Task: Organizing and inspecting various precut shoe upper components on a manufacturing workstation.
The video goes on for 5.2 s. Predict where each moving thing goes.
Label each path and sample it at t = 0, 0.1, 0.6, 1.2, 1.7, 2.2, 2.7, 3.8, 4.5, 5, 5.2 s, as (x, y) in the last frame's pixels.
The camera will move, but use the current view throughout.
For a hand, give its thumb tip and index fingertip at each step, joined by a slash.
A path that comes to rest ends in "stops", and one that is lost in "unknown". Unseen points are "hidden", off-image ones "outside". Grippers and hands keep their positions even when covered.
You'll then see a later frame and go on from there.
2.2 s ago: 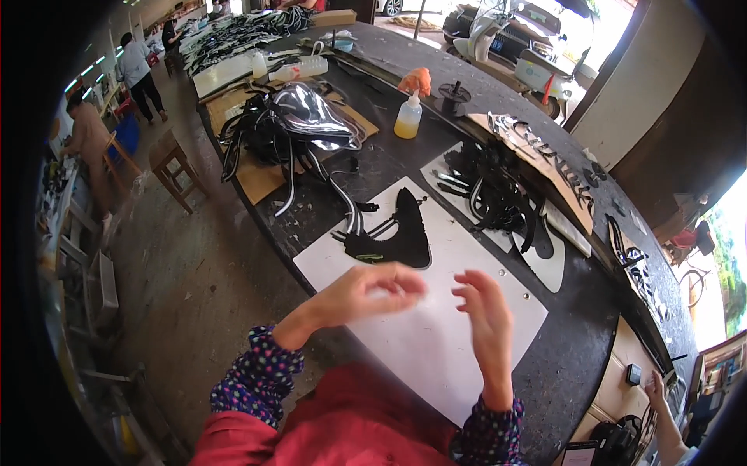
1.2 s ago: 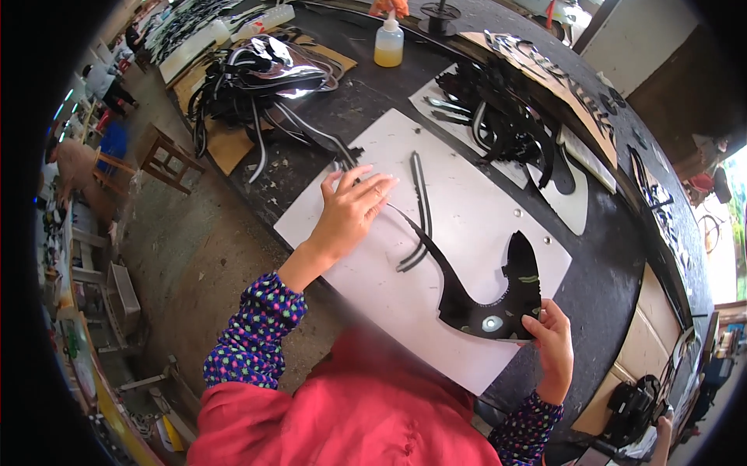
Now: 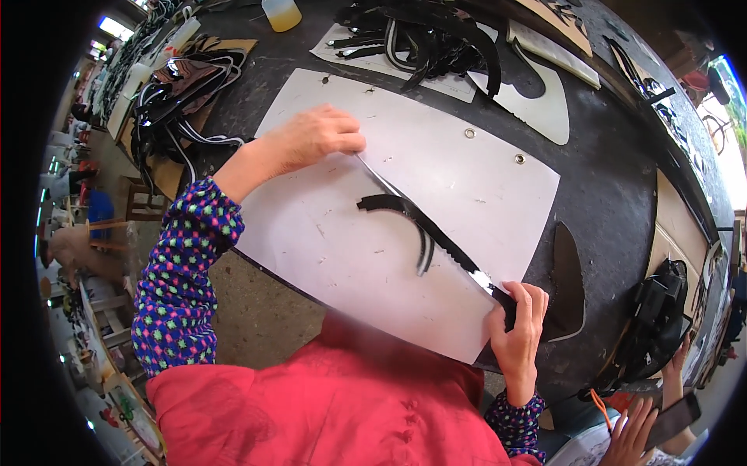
glossy black shoe upper with long strap: (510, 312) (516, 312) (538, 309) (515, 320) (507, 324) (510, 322) (535, 295) (529, 364) (507, 364) (510, 380) (513, 384)
curved black trim strip: (403, 204) (381, 184) (358, 208) (325, 245) (336, 219) stops
left hand: (345, 149)/(354, 151) (315, 129)/(325, 128) (216, 115)/(214, 103) (389, 249)/(411, 233) (416, 273)/(438, 262) (443, 288)/(468, 279) (444, 285)/(463, 273) (471, 331)/(481, 297) (446, 318)/(450, 280) (452, 322)/(457, 282) (455, 329)/(459, 277)
right hand: (503, 310)/(511, 285) (504, 310)/(514, 285) (481, 290)/(498, 268) (516, 296)/(529, 280) (506, 314)/(504, 296) (527, 325)/(516, 311) (486, 231)/(497, 190) (580, 322)/(587, 310) (547, 329)/(552, 317) (548, 336)/(548, 325) (549, 338)/(553, 324)

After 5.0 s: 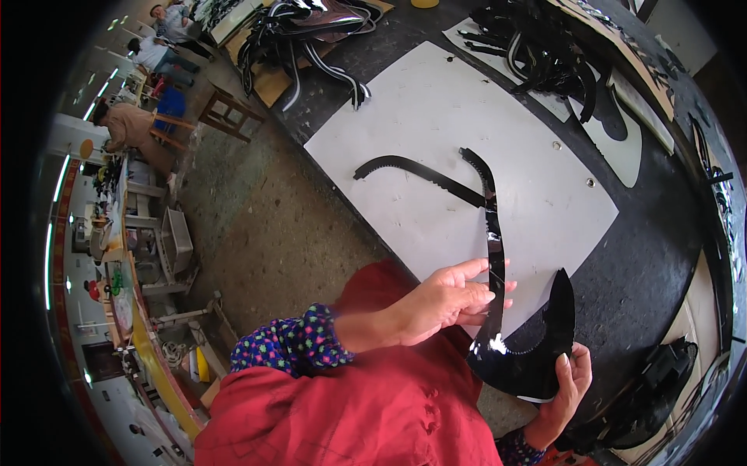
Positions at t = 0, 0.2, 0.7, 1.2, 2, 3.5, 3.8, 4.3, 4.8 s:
glossy black shoe upper with long strap: (522, 373) (525, 373) (570, 371) (453, 75) (339, 31) hidden hidden hidden hidden
stack of black shoe uppers with white backs: (317, 19) (317, 19) (317, 19) (317, 19) (317, 19) outside outside outside hidden
left hand: (493, 291)/(505, 263) (495, 295)/(510, 256) (493, 251)/(510, 267) (317, 33)/(346, 26) (339, 146)/(357, 143) (349, 47)/(318, 22) (327, 57)/(315, 25) (373, 97)/(359, 77) (339, 88)/(339, 83)
right hand: (563, 354)/(566, 345) (564, 355)/(571, 345) (591, 394)/(614, 366) (524, 29)/(523, 16) (369, 35)/(333, 13) outside outside unknown

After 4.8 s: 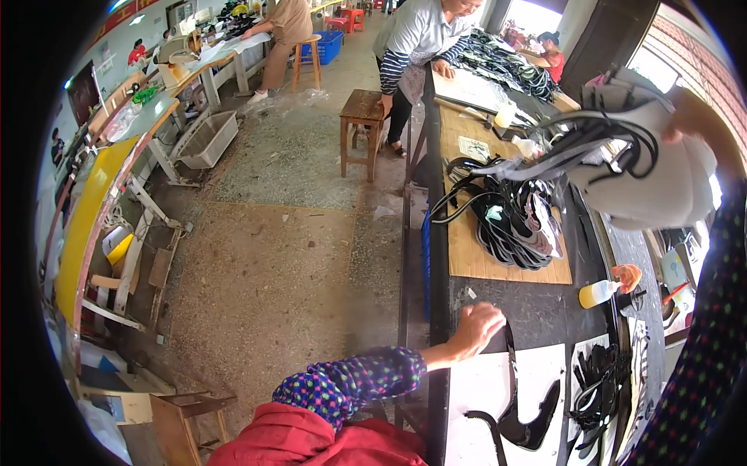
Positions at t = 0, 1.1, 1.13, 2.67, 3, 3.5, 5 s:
stack of black shoe uppers with white backs: hidden hidden hidden (685, 273) (673, 144) (551, 208) hidden
glossy black shoe upper with white back: hidden (554, 149) (565, 160) (488, 411) stops
pair of glossy black shoe uppers: hidden hidden hidden (541, 155) (467, 271) (474, 391) outside
left hand: (507, 320)/(509, 312) (558, 150)/(545, 137) (562, 159)/(550, 143) (520, 137)/(515, 141) (399, 231)/(416, 222) (431, 403)/(467, 352) outside

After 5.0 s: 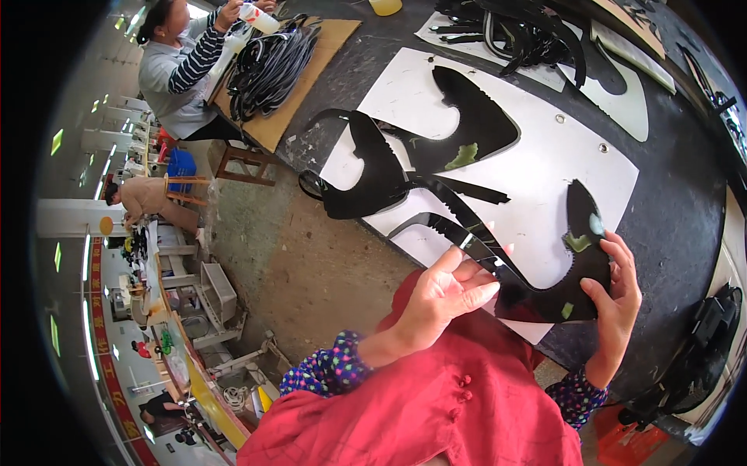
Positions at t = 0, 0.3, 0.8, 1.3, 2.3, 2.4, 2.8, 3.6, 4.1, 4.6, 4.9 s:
glossy black shoe upper with white back: (373, 181) (373, 181) (373, 181) (373, 181) (373, 181) (373, 181) (375, 177) (382, 154) (385, 146) (374, 164) (370, 164)
pair of glossy black shoe uppers: (566, 294) (614, 295) (607, 293) (599, 296) (631, 266) stops
left hand: (489, 287)/(482, 224) (513, 234)/(509, 209) (505, 241)/(475, 215) (494, 250)/(475, 216) (496, 245)/(482, 218) (478, 243)/(475, 235) (400, 211)/(386, 177) (421, 189)/(404, 160) (433, 171)/(410, 159) (334, 186)/(335, 172) (326, 169)/(333, 157)
right hand: (586, 286)/(605, 242) (639, 281)/(649, 234) (566, 296)/(579, 269) (593, 268)/(595, 235) (538, 221)/(533, 182) (544, 222)/(537, 185) (516, 187)/(497, 146) (401, 87)/(371, 63) (429, 52)/(423, 39) (405, 192)/(380, 180) (416, 186)/(388, 181)

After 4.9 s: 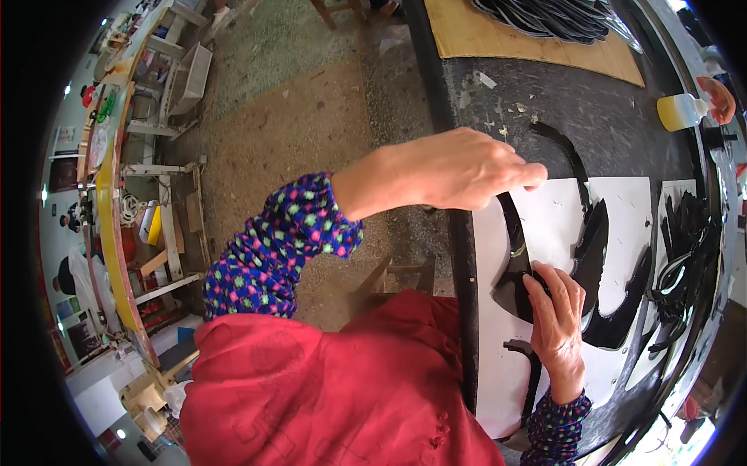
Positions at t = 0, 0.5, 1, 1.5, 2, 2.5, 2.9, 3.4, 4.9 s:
glossy black shoe upper with long strap: (609, 330) (609, 330) (609, 330) (609, 330) (609, 330) (624, 314) (603, 310) (558, 451) hidden
glossy black shoe upper with white back: (560, 285) (551, 278) (548, 281) (544, 294) (564, 279) (578, 294) (584, 280) (586, 392) (144, 116)
left hand: (496, 180)/(519, 184) (507, 171)/(519, 164) (511, 179)/(518, 168) (509, 177)/(518, 167) (509, 164)/(532, 139) (539, 291)/(570, 239) (550, 283)/(580, 259) (547, 397)/(602, 363) (166, 144)/(193, 108)
right hand: (540, 303)/(533, 279) (544, 294)/(537, 274) (510, 218)/(543, 191) (555, 175)/(557, 167) (523, 146)/(544, 107) (604, 309)/(624, 303) (614, 316)/(636, 315) (587, 400)/(598, 385) outside

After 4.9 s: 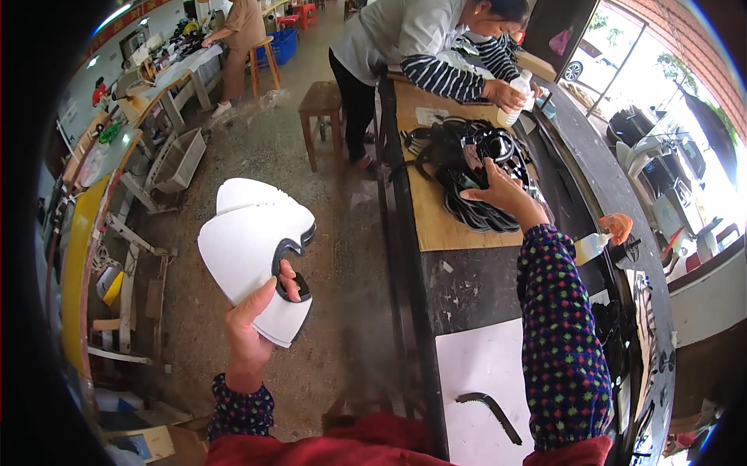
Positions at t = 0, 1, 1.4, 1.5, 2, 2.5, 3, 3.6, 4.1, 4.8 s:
curved black trim strip: (493, 407) (493, 407) (493, 407) (493, 407) (493, 407) (493, 407) (493, 407) (493, 407) (485, 402) (509, 430)
glossy black shoe upper with white back: (251, 250) (278, 257) (275, 263) (277, 263) (281, 259) (277, 259) (326, 158) (507, 171) hidden hidden
small bunch of black shoe uppers: (488, 157) (562, 79) (487, 143) (511, 136) (540, 91) (534, 90) (509, 167) hidden hidden hidden
left hand: (269, 282)/(282, 261) (294, 285)/(296, 260) (298, 294)/(301, 271) (300, 294)/(302, 269) (304, 293)/(305, 266) (300, 291)/(302, 264) (353, 184)/(343, 165) (502, 186)/(512, 172) (529, 366)/(555, 352) (505, 454)/(520, 458)
right hand: (464, 191)/(489, 158) (568, 91)/(563, 67) (505, 170)/(502, 154) (524, 148)/(522, 132) (555, 91)/(547, 70) (552, 93)/(543, 73) (491, 215)/(494, 187) (528, 444)/(541, 427) (504, 440)/(516, 435) (585, 423)/(597, 421)

